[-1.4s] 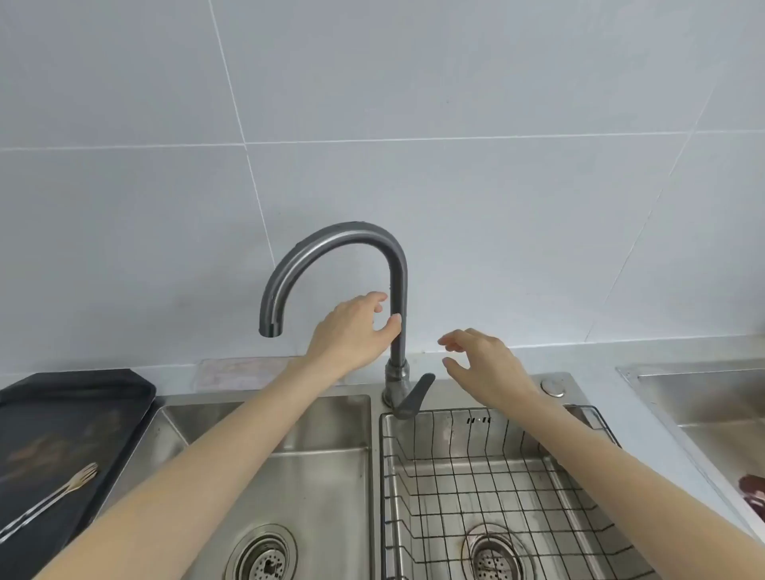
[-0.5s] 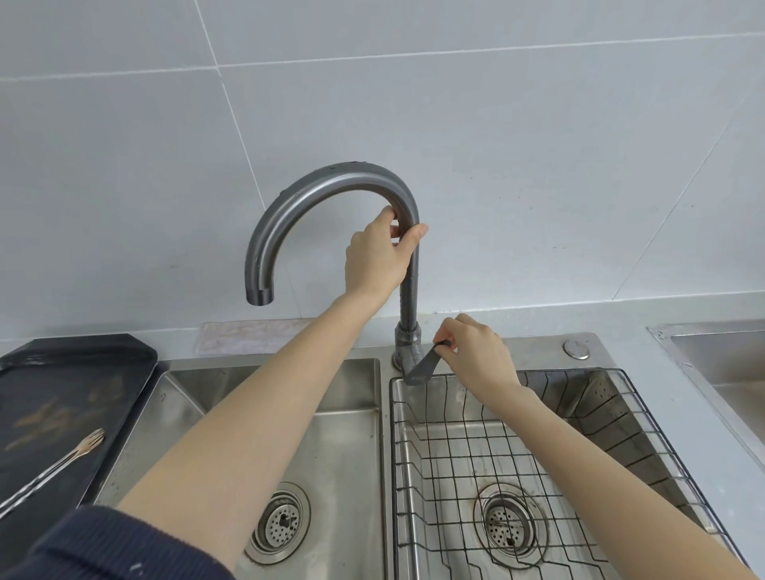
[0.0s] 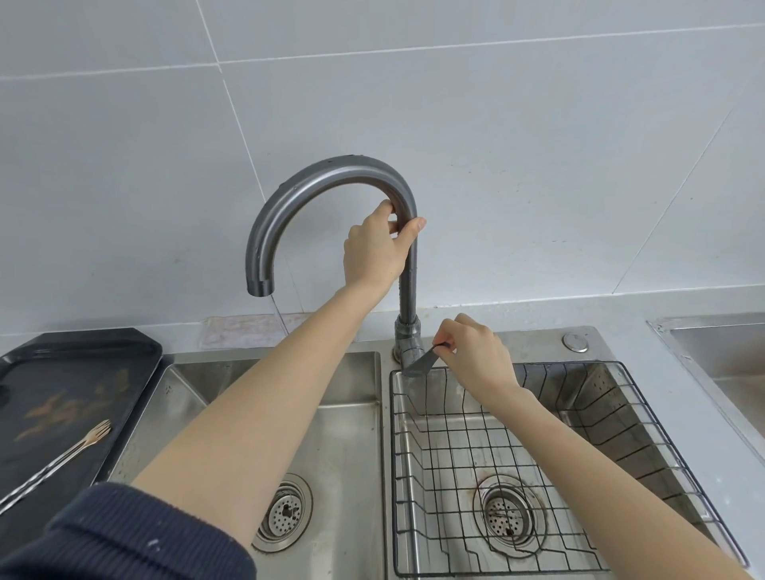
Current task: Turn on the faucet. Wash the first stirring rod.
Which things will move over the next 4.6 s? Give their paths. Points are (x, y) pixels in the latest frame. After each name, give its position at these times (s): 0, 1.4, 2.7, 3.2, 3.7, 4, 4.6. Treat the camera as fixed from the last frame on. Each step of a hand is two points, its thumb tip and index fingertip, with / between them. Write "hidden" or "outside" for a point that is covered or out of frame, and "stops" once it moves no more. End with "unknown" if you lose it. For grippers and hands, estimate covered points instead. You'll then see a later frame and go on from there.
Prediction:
twisted metal stirring rod with spoon and fork ends: (42, 480) (42, 480) (42, 480) (42, 480) (42, 480) (42, 520) (52, 532)
left hand: (419, 213)/(406, 219) (414, 245)/(397, 227) (184, 485)/(181, 414) (62, 487)/(70, 441) (23, 488)/(30, 467) (29, 484)/(35, 469) (43, 488)/(44, 480)
right hand: (445, 339)/(439, 340) (439, 347)/(431, 335) (234, 488)/(253, 420) (132, 480)/(146, 446) (70, 474)/(77, 458) (69, 471)/(67, 460) (61, 475)/(58, 471)

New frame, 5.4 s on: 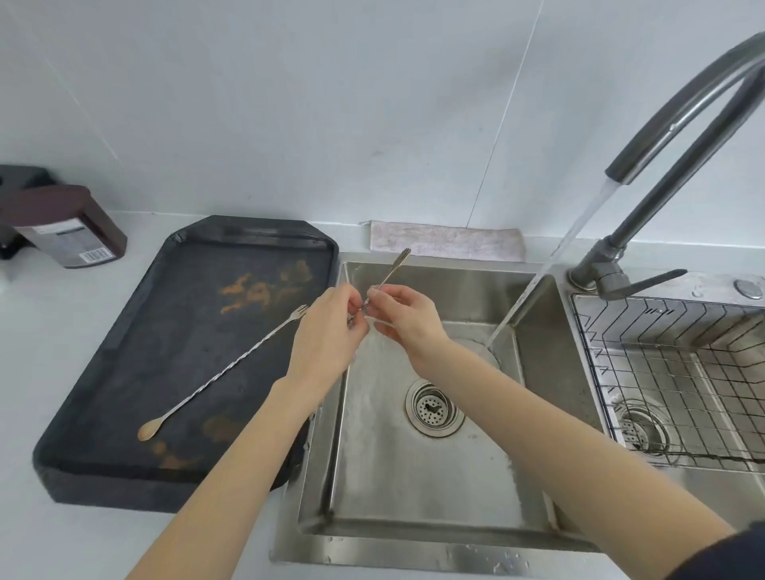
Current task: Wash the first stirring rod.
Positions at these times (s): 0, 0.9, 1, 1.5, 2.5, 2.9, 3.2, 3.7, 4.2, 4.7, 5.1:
twisted metal stirring rod with spoon and fork ends: (356, 315) (512, 347) (516, 344) (515, 348) (525, 338) (512, 323) (488, 287) (491, 296) (523, 323) (532, 339) (534, 346)
left hand: (357, 308)/(357, 302) (538, 317)/(539, 315) (540, 319)/(542, 317) (538, 318)/(543, 314) (549, 315)/(557, 310) (532, 292)/(536, 286) (489, 254)/(503, 250) (471, 291)/(488, 285) (493, 306)/(505, 312) (549, 274)/(552, 270) (543, 263)/(546, 276)
right hand: (369, 290)/(369, 292) (540, 282)/(541, 280) (543, 276)/(546, 275) (550, 249)/(534, 249) (561, 232)/(543, 244) (570, 252)/(528, 263) (549, 324)/(525, 324) (527, 297)/(527, 283) (544, 286)/(531, 276) (536, 294)/(531, 311) (530, 295)/(521, 311)

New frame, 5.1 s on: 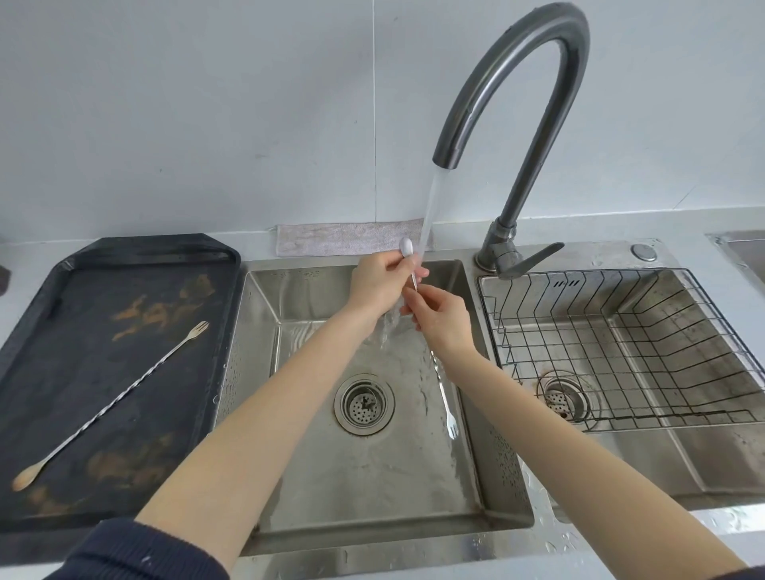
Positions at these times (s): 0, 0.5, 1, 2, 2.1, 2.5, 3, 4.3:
twisted metal stirring rod with spoon and fork ends: (428, 335) (426, 322) (424, 317) (420, 259) (415, 262) (370, 279) (352, 358) (368, 427)
left hand: (414, 253)/(423, 265) (433, 260)/(438, 258) (431, 241)/(437, 256) (424, 232)/(435, 228) (414, 233)/(427, 229) (351, 242)/(368, 237) (323, 337)/(331, 336) (322, 407)/(328, 412)
right hand: (408, 286)/(397, 304) (413, 288)/(403, 291) (408, 307)/(401, 303) (414, 260)/(402, 273) (408, 274)/(400, 284) (404, 339)/(397, 338) (404, 386)/(399, 386) (413, 412)/(410, 415)

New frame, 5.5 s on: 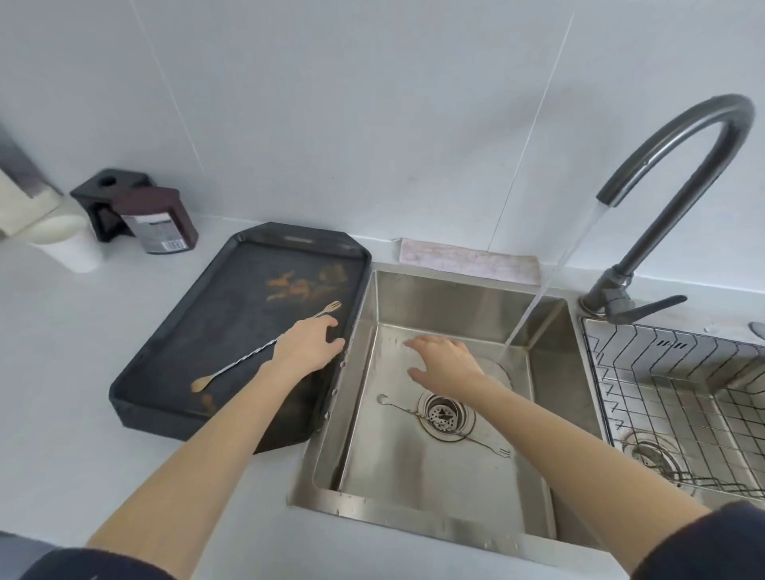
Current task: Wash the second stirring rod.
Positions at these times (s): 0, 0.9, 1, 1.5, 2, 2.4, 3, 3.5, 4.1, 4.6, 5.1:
twisted metal stirring rod with spoon and fork ends: (267, 346) (271, 351) (274, 351) (315, 319) (363, 327) (448, 344) (507, 351) (501, 351) (523, 335) (529, 317) (531, 327)
left hand: (340, 334)/(335, 316) (297, 322)/(293, 322) (302, 324)/(298, 322) (321, 307)/(319, 306) (376, 293)/(382, 297) (466, 324)/(463, 320) (512, 347)/(513, 345) (508, 337)/(512, 337) (526, 327)/(530, 327) (530, 309)/(538, 307) (552, 294)/(549, 296)
right hand: (409, 365)/(403, 335) (324, 325)/(321, 326) (321, 322)/(319, 325) (325, 304)/(332, 301) (383, 290)/(386, 285) (477, 303)/(481, 300) (540, 289)/(540, 290) (533, 284)/(527, 285) (544, 280)/(546, 275) (532, 316)/(520, 308) (523, 354)/(518, 363)

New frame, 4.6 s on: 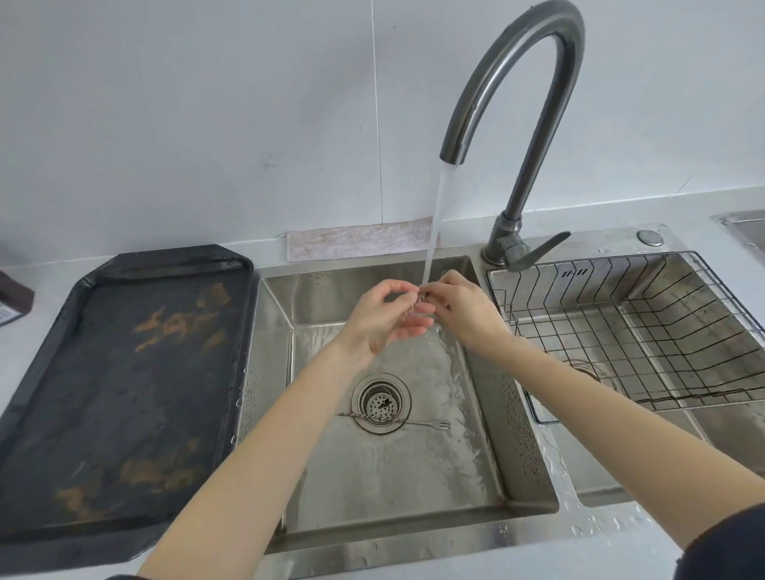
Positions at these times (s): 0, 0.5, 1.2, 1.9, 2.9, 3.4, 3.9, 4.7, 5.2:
twisted metal stirring rod with spoon and fork ends: (421, 299) (428, 307) (439, 312) (439, 311) (435, 304) (427, 289) (392, 277) (380, 388) (380, 403)
left hand: (416, 293)/(423, 289) (434, 270)/(436, 270) (437, 239)/(449, 238) (444, 231)/(454, 230) (441, 229)/(447, 239) (441, 210)/(450, 221) (351, 248)/(358, 247) (326, 377)/(333, 375) (330, 397)/(331, 385)
right hand: (426, 295)/(414, 288) (428, 335)/(428, 344) (432, 341)/(442, 348) (428, 334)/(441, 339) (424, 322)/(434, 331) (421, 305)/(425, 316) (422, 298)/(422, 298) (432, 382)/(431, 383) (430, 395)/(429, 396)

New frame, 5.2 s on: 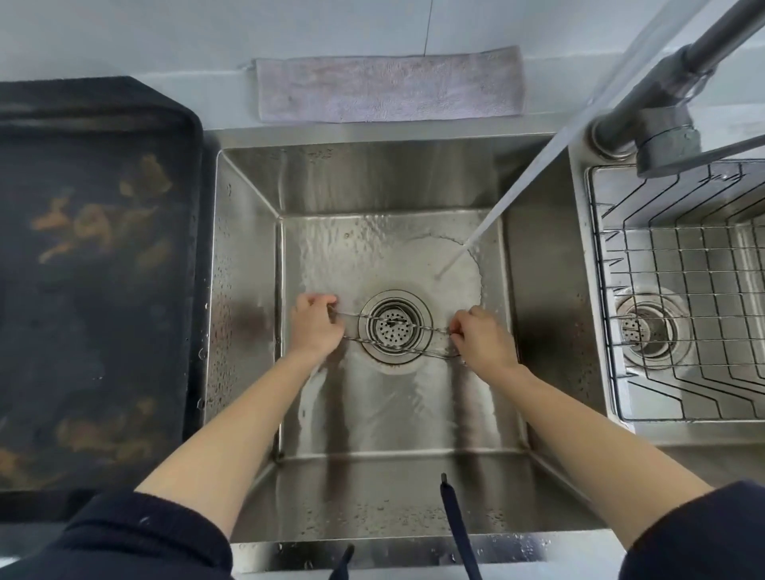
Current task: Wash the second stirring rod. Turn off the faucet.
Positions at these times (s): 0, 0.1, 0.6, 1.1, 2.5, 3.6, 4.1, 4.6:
dark gray faucet lever handle: (711, 154) (711, 154) (711, 154) (711, 154) (711, 154) (727, 142) (750, 144) outside
left hand: (333, 319)/(333, 300) (335, 323)/(333, 302) (345, 326)/(329, 312) (381, 342)/(358, 280) outside outside outside (480, 268)/(458, 219)
right hand: (459, 328)/(456, 325) (458, 329)/(455, 325) (454, 331)/(452, 301) (476, 344)/(489, 284) outside outside outside/(736, 92) (555, 292)/(530, 252)

